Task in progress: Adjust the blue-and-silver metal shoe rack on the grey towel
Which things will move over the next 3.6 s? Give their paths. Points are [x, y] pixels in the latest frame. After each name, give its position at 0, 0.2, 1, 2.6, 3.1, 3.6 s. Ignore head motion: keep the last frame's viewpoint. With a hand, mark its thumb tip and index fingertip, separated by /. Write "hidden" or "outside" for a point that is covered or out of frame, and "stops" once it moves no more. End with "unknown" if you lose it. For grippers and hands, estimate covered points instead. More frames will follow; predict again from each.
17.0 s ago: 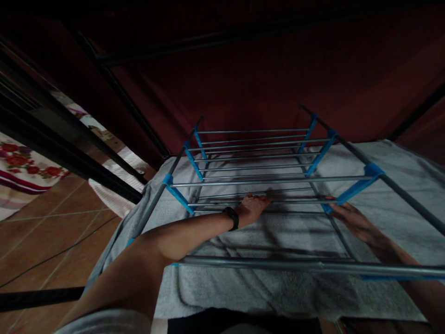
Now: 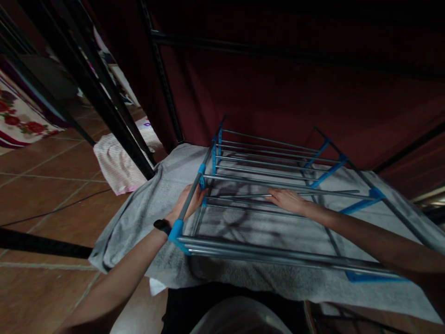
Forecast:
blue-and-silver metal shoe rack: [268, 193] [267, 192] [269, 195] [281, 183] stops
silver metal rod: [282, 195] [282, 196] [273, 196] [271, 196] [278, 190] [272, 188]
right hand: [268, 197]/[271, 199] [269, 198]/[274, 201] [266, 198]/[270, 200] [263, 196]/[265, 196] [279, 199]/[272, 197] [425, 202]/[409, 196]

